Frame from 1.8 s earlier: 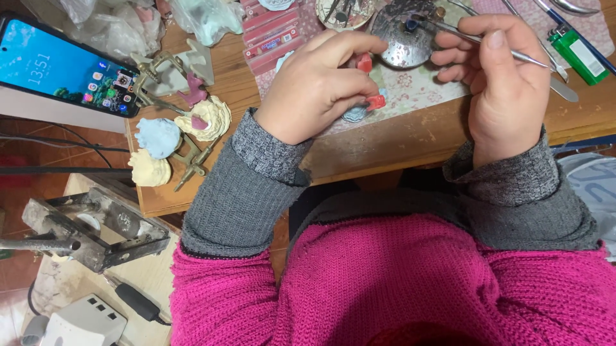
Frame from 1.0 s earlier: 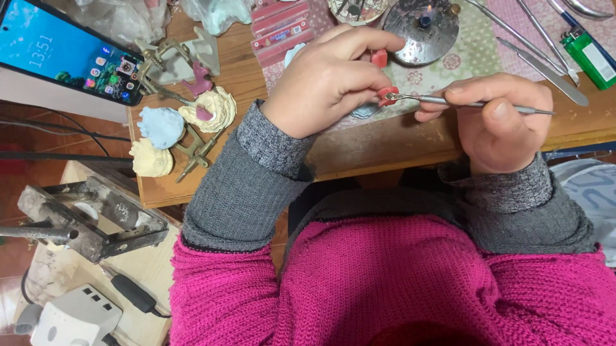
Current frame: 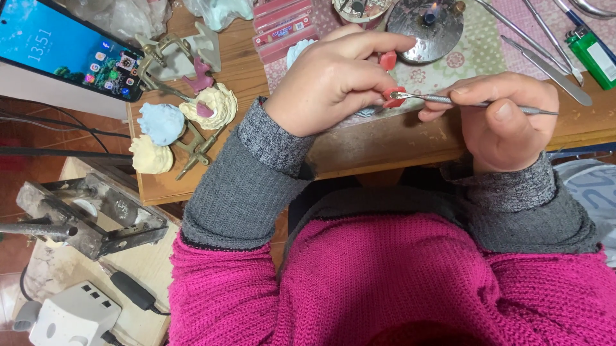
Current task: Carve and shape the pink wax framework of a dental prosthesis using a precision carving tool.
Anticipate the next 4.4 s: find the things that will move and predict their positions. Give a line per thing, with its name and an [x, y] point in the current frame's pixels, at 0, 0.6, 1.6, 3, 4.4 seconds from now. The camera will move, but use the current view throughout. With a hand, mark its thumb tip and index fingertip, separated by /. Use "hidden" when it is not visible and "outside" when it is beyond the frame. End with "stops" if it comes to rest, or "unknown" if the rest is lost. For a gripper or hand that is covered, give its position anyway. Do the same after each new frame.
right hand: [503, 111]/[462, 103] [507, 106]/[461, 98] [508, 113]/[460, 103] [494, 124]/[455, 106] [506, 120]/[462, 100]

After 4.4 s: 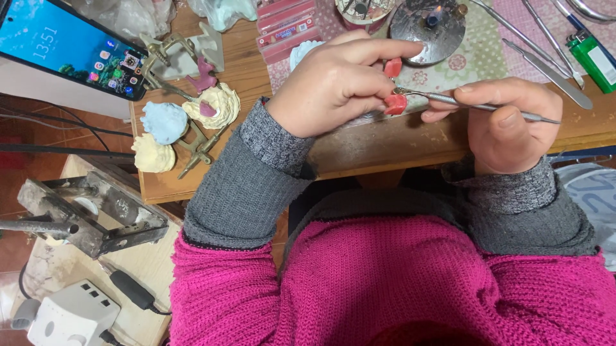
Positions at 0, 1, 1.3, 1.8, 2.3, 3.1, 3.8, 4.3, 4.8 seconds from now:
metal wax carving tool: [477, 106] [483, 108] [488, 113] [504, 44] [512, 89] [456, 118] [466, 114] [458, 117] [450, 121]
pink wax and metal denture framework: [391, 86] [390, 86] [391, 85] [389, 72] [384, 64] [385, 62] [388, 70] stops
left hand: [384, 107]/[387, 96] [385, 106]/[393, 97] [387, 103]/[389, 99] [386, 89]/[388, 83] [383, 75]/[386, 66] [378, 85]/[386, 67] [386, 92]/[386, 76] [377, 88]/[380, 77] [374, 82]/[383, 74]
right hand: [509, 122]/[464, 101] [518, 127]/[472, 103] [521, 128]/[477, 109] [523, 45]/[493, 40] [535, 107]/[494, 77] [460, 138]/[443, 112] [477, 146]/[455, 102] [465, 141]/[443, 109] [451, 138]/[436, 113]

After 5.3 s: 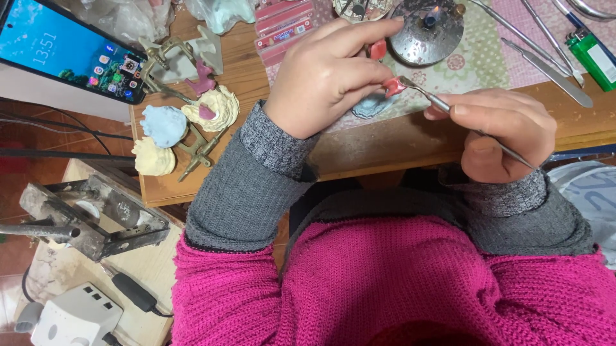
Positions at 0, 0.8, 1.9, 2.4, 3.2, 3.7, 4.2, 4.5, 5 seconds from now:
metal wax carving tool: [467, 121] [513, 46] hidden hidden [533, 55] [517, 64] [519, 67] stops
pink wax and metal denture framework: [383, 70] [389, 69] [390, 56] [393, 51] [391, 61] [391, 67] stops
left hand: [379, 88]/[383, 75] [385, 91]/[382, 78] [380, 75]/[374, 66] [381, 66]/[385, 51] [370, 67]/[373, 68] [375, 73]/[377, 72] [375, 76]/[373, 75] [376, 78]/[374, 74] [376, 81]/[376, 74]
right hand: [472, 144]/[455, 113] [535, 60]/[511, 49] outside/[545, 1] outside/[545, 7] [574, 51]/[530, 68] [539, 64]/[519, 74] [547, 64]/[530, 71] [540, 70]/[522, 75] [550, 68]/[528, 74]

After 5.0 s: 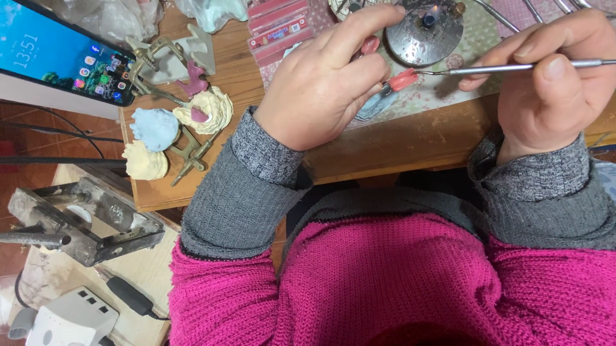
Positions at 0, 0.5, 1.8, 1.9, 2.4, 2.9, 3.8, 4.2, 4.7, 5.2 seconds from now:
metal wax carving tool: [522, 66] [539, 61] [546, 27] [539, 33] [514, 53] stops
pink wax and metal denture framework: [385, 67] [385, 68] [385, 51] [382, 49] [381, 30] [400, 36] [428, 65] [432, 72] [429, 89] [437, 84]
left hand: [372, 81]/[372, 74] [373, 76]/[369, 75] [379, 72]/[376, 55] [377, 72]/[376, 54] [379, 64]/[375, 53] [399, 69]/[400, 55] [393, 69]/[407, 55] [398, 86]/[413, 78] [405, 99]/[423, 92] [409, 93]/[424, 79]
right hand: [554, 63]/[531, 68] [572, 55]/[544, 56] [530, 59]/outside [526, 50]/[521, 45] [493, 70]/[503, 67] [385, 71]/[412, 58] [440, 84]/[454, 50] [451, 79]/[470, 45] [442, 87]/[463, 60] [440, 91]/[464, 67]

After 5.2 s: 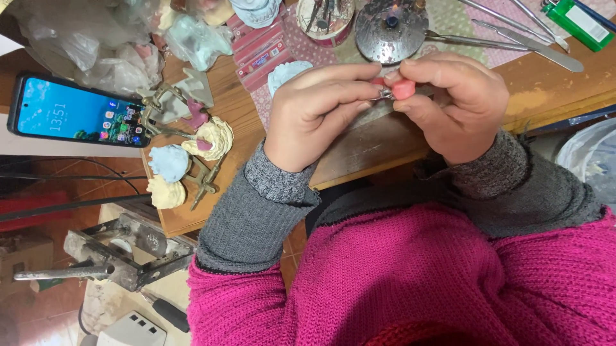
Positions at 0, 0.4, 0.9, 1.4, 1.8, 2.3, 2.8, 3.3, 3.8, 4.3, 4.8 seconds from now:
pink wax and metal denture framework: [388, 91] [381, 96] [387, 105] [372, 102] [362, 103] [343, 103] [336, 106] [339, 106] [349, 116] [346, 112] [338, 115]
light blue plaster dental cast: [338, 116] [338, 116] [338, 116] [338, 116] [338, 116] [336, 113] [328, 114] [327, 113] [331, 121] [321, 118] [316, 121]
left hand: [365, 103]/[374, 89] [365, 105]/[371, 91] [367, 106]/[376, 93] [361, 111]/[328, 48] [336, 111]/[347, 94] [326, 114]/[327, 100] [311, 120]/[318, 101] [315, 116]/[317, 105] [335, 141]/[335, 122] [332, 126]/[331, 123] [326, 145]/[319, 113]
right hand: [394, 96]/[408, 71] [396, 95]/[407, 75] [396, 105]/[405, 80] [396, 94]/[396, 78] [379, 93]/[374, 76] [362, 105]/[355, 93] [354, 107]/[349, 101] [348, 123]/[349, 111] [364, 120]/[350, 101] [361, 118]/[356, 101] [369, 117]/[356, 103]

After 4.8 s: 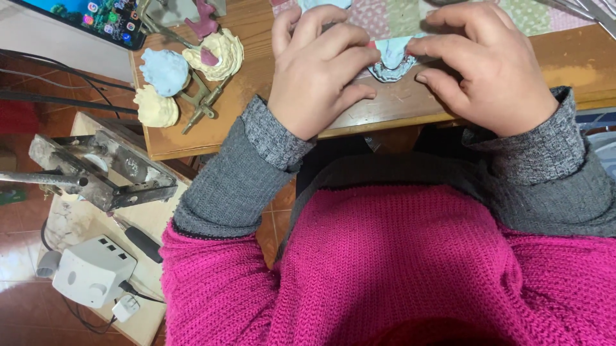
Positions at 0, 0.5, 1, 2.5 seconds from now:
pink wax and metal denture framework: [392, 62] [392, 63] [391, 64] [411, 106]
light blue plaster dental cast: [393, 58] [391, 58] [391, 59] [416, 89]
left hand: [365, 97]/[373, 54] [362, 89]/[370, 57] [359, 87]/[370, 58] [399, 126]/[386, 76]
right hand: [426, 73]/[419, 51] [430, 70]/[421, 54] [430, 73]/[418, 54] [434, 112]/[448, 62]

